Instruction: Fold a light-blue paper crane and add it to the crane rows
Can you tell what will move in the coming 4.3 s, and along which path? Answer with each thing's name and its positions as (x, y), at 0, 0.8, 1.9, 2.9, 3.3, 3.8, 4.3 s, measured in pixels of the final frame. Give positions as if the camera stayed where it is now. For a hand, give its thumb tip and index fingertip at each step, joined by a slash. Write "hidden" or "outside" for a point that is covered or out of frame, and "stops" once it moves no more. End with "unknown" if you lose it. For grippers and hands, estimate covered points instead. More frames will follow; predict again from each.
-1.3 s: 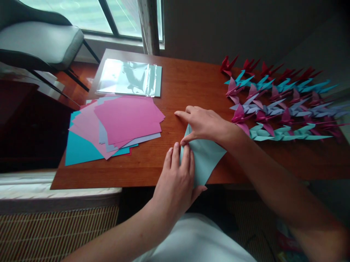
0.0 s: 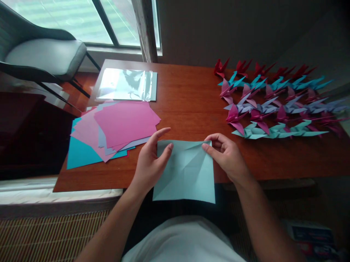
light-blue creased origami paper: (185, 170) (189, 161) (186, 158) stops
left hand: (171, 144)/(169, 129) (182, 158)/(186, 145) (180, 145)/(184, 135) (181, 145)/(184, 127) (181, 145)/(184, 127) (180, 145)/(182, 130) (181, 160)/(190, 148)
right hand: (201, 146)/(205, 143) (200, 149)/(205, 138) (203, 160)/(191, 147) (198, 163)/(187, 153) stops

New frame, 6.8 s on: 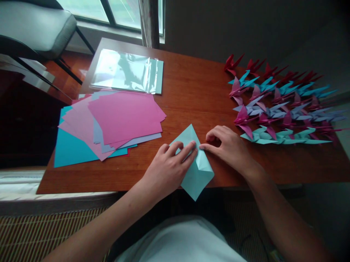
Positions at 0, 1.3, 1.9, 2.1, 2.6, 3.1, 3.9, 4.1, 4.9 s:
left hand: (187, 163)/(198, 151) (187, 161)/(192, 149) (183, 151)/(176, 130) (181, 151)/(174, 137) (183, 150)/(169, 147) (183, 154)/(168, 150) (176, 161)/(182, 141) (184, 168)/(187, 144) (204, 185)/(192, 152)
right hand: (200, 144)/(209, 143) (204, 147)/(199, 141) (197, 152)/(199, 141) (197, 152)/(198, 141) (198, 152)/(199, 141) (197, 152)/(199, 141) (197, 153)/(195, 142) (196, 153)/(193, 141) (194, 142)/(190, 127)

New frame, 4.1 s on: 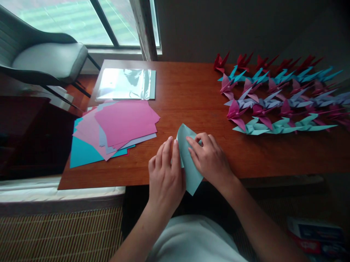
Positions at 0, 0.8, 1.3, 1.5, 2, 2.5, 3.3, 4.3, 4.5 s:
left hand: (179, 164)/(178, 141) (198, 179)/(185, 148) (197, 180)/(186, 150) (195, 180)/(186, 150) (191, 177)/(186, 151) (197, 180)/(187, 150) stops
right hand: (190, 149)/(187, 138) (188, 140)/(184, 126) (190, 143)/(182, 129) (190, 143)/(183, 130) (190, 143)/(184, 129) (201, 148)/(190, 129) (194, 146)/(185, 129) (188, 143)/(182, 127) (188, 143)/(182, 127)

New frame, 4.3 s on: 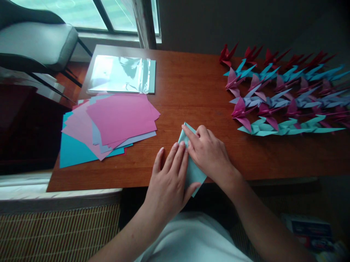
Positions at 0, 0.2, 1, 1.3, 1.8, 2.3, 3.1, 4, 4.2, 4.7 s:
right hand: (190, 143)/(183, 125) (189, 143)/(183, 125) (190, 141)/(184, 125) (189, 138)/(184, 122) (189, 142)/(183, 127) (183, 136)/(183, 129) (182, 122)/(189, 113) (181, 129)/(184, 116) (182, 125)/(184, 115) (181, 118)/(183, 114)

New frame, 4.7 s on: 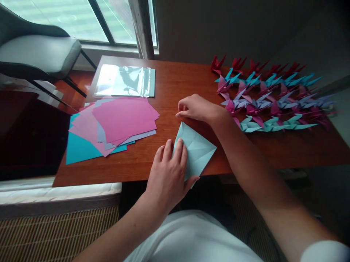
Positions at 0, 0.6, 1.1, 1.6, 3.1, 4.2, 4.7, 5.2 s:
left hand: (197, 174)/(186, 146) (197, 172)/(186, 146) (195, 172)/(186, 146) (195, 171)/(186, 146) (168, 135)/(163, 115) (186, 151)/(183, 134) (181, 141)/(176, 124) (182, 141)/(175, 121)
right hand: (178, 119)/(180, 115) (176, 139)/(177, 116) (178, 132)/(176, 116) (180, 126)/(175, 113) (204, 130)/(204, 136) (201, 140)/(202, 139) (199, 147)/(191, 136) (198, 149)/(188, 138)

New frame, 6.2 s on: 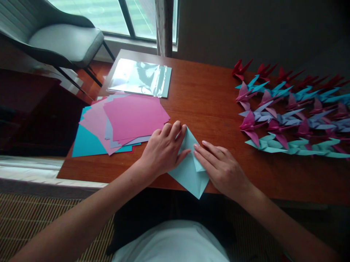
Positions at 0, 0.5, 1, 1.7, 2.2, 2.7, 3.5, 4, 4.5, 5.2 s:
left hand: (191, 149)/(186, 126) (191, 164)/(194, 148) (193, 170)/(194, 148) (193, 169)/(194, 148) (194, 169)/(194, 148) (194, 169)/(195, 148) (194, 170)/(195, 147) (194, 169)/(195, 148) (192, 168)/(191, 147) (180, 150)/(177, 133)
right hand: (205, 163)/(192, 154) (205, 164)/(193, 153) (201, 171)/(196, 149) (196, 139)/(200, 141) (188, 125)/(193, 127) (185, 117)/(191, 121) (195, 137)/(202, 137) (187, 118)/(193, 122) (199, 152)/(201, 138) (200, 148)/(198, 139)

